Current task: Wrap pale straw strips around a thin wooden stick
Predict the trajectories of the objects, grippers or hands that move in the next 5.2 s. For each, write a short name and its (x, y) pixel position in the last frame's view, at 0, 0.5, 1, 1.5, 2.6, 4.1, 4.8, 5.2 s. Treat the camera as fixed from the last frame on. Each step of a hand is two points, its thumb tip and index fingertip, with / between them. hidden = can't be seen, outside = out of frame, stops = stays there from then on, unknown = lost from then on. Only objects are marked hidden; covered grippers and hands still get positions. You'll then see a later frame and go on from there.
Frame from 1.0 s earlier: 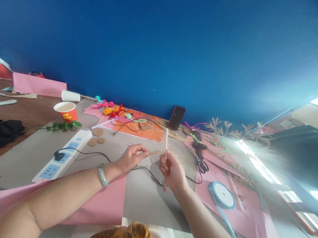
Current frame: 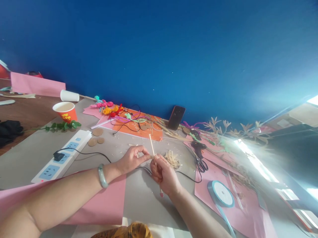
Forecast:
thin wooden stick: (156, 164) (163, 160) (154, 166) (160, 162) (159, 162) (150, 149) (146, 148) (154, 156)
left hand: (151, 155)/(149, 158) (149, 152)/(147, 155) (149, 156)/(148, 158) (150, 154)/(147, 157) (150, 154)/(148, 157) (137, 137)/(140, 140) (138, 139)/(139, 142) (144, 150)/(145, 150)
right hand: (155, 155)/(158, 163) (163, 151)/(163, 159) (152, 155)/(154, 164) (160, 153)/(162, 163) (160, 152)/(162, 161) (145, 150)/(144, 148) (143, 152)/(141, 152) (148, 155)/(148, 158)

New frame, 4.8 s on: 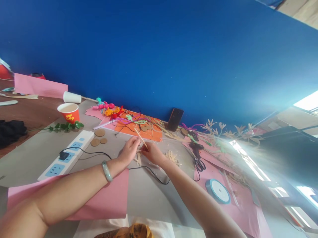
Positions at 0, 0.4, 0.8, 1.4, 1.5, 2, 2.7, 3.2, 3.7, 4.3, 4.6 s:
thin wooden stick: (148, 148) (156, 155) (164, 152) (162, 154) (162, 153) (163, 154) (161, 155) (153, 158) (155, 161) (157, 162) (158, 161)
pale straw strip: hidden (147, 151) (153, 153) (151, 153) (151, 152) (152, 151) (153, 148) (154, 150) (152, 151) stops
left hand: (140, 139)/(141, 142) (146, 150)/(147, 150) (151, 153)/(149, 155) (151, 151)/(148, 155) (151, 151)/(148, 154) (150, 150)/(148, 155) (151, 149)/(148, 153) (150, 150)/(146, 154) (153, 151)/(150, 155) stops
right hand: (145, 152)/(143, 152) (149, 155)/(150, 157) (157, 147)/(157, 154) (153, 151)/(153, 156) (153, 150)/(153, 156) (154, 151)/(156, 156) (158, 147)/(156, 152) (151, 151)/(152, 160) (153, 150)/(155, 159) (155, 151)/(155, 160) (157, 150)/(156, 158)

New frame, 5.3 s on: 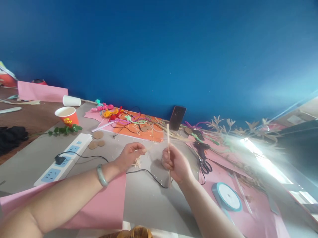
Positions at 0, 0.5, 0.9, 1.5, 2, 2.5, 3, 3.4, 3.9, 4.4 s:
thin wooden stick: (169, 154) (153, 164) (156, 163) (151, 156) (150, 158) (151, 159) (167, 151) (150, 157) (150, 159) (153, 161)
right hand: (167, 145)/(168, 152) (149, 153)/(150, 161) (154, 151)/(155, 161) (150, 154)/(150, 157) (149, 154)/(151, 163) (151, 153)/(152, 161) (164, 146)/(164, 153) (148, 154)/(150, 160) (149, 153)/(151, 162) (152, 152)/(153, 161)

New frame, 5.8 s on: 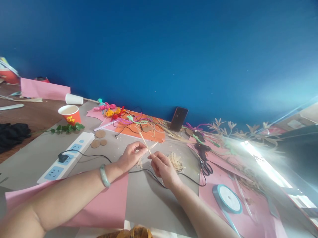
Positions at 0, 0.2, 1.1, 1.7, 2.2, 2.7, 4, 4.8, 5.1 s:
thin wooden stick: (152, 157) (151, 158) (155, 155) (157, 154) (159, 153) (152, 157) (155, 154) (173, 149) (153, 156)
pale straw strip: (153, 146) (147, 140) (156, 156) (156, 154) (150, 145) (155, 153) stops
left hand: (148, 149)/(146, 151) (144, 144)/(143, 147) (149, 156)/(150, 158) (149, 155)/(149, 159) (147, 148)/(146, 151) (150, 154)/(150, 157) stops
right hand: (152, 154)/(151, 159) (151, 154)/(150, 160) (155, 151)/(153, 156) (156, 151)/(156, 154) (158, 149)/(157, 152) (151, 154)/(152, 162) (156, 150)/(157, 157) (170, 144)/(170, 153) (150, 154)/(154, 161)

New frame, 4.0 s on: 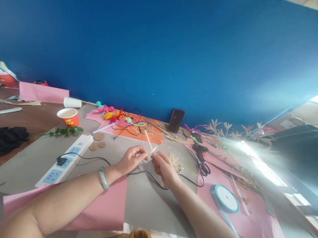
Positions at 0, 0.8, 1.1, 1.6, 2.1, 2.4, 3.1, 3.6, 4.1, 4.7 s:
thin wooden stick: (154, 155) (170, 150) (152, 158) (166, 153) (167, 147) (170, 147) (158, 157) (160, 159) (166, 156) (152, 158)
pale straw strip: (153, 151) (152, 151) (154, 153) (160, 153) hidden hidden hidden hidden hidden hidden
left hand: (148, 153)/(146, 157) (148, 153)/(146, 157) (149, 155)/(147, 158) (149, 155)/(147, 158) (141, 151)/(142, 149) (137, 150)/(136, 150) (144, 155)/(143, 158) (146, 159)/(145, 157) (150, 159)/(148, 162) (149, 154)/(147, 159)
right hand: (154, 152)/(156, 159) (168, 145)/(168, 154) (148, 155)/(153, 162) (159, 151)/(160, 155) (168, 154)/(175, 157) (173, 158)/(176, 160) (151, 158)/(151, 156) (154, 157)/(154, 163) (159, 154)/(160, 159) (154, 158)/(153, 165)

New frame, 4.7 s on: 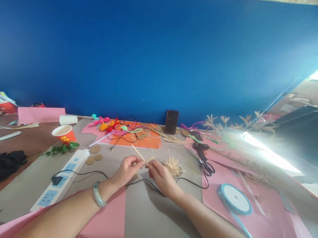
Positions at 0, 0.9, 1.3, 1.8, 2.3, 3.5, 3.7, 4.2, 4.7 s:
thin wooden stick: (148, 165) (149, 167) (149, 168) (160, 163) (150, 165) (154, 168) (153, 168) (149, 168) (150, 168)
left hand: (145, 161)/(144, 166) (149, 166)/(147, 171) (148, 166)/(147, 172) (146, 163)/(143, 168) (147, 166)/(144, 172) (143, 160)/(144, 166) (143, 160)/(146, 164) (143, 161)/(142, 167) (142, 163)/(141, 169)
right hand: (150, 164)/(150, 172) (148, 166)/(151, 175) (149, 163)/(152, 173) (160, 156)/(160, 164) (148, 165)/(151, 171) (153, 160)/(153, 169) (152, 160)/(151, 170) (147, 165)/(152, 174) (147, 165)/(152, 174)

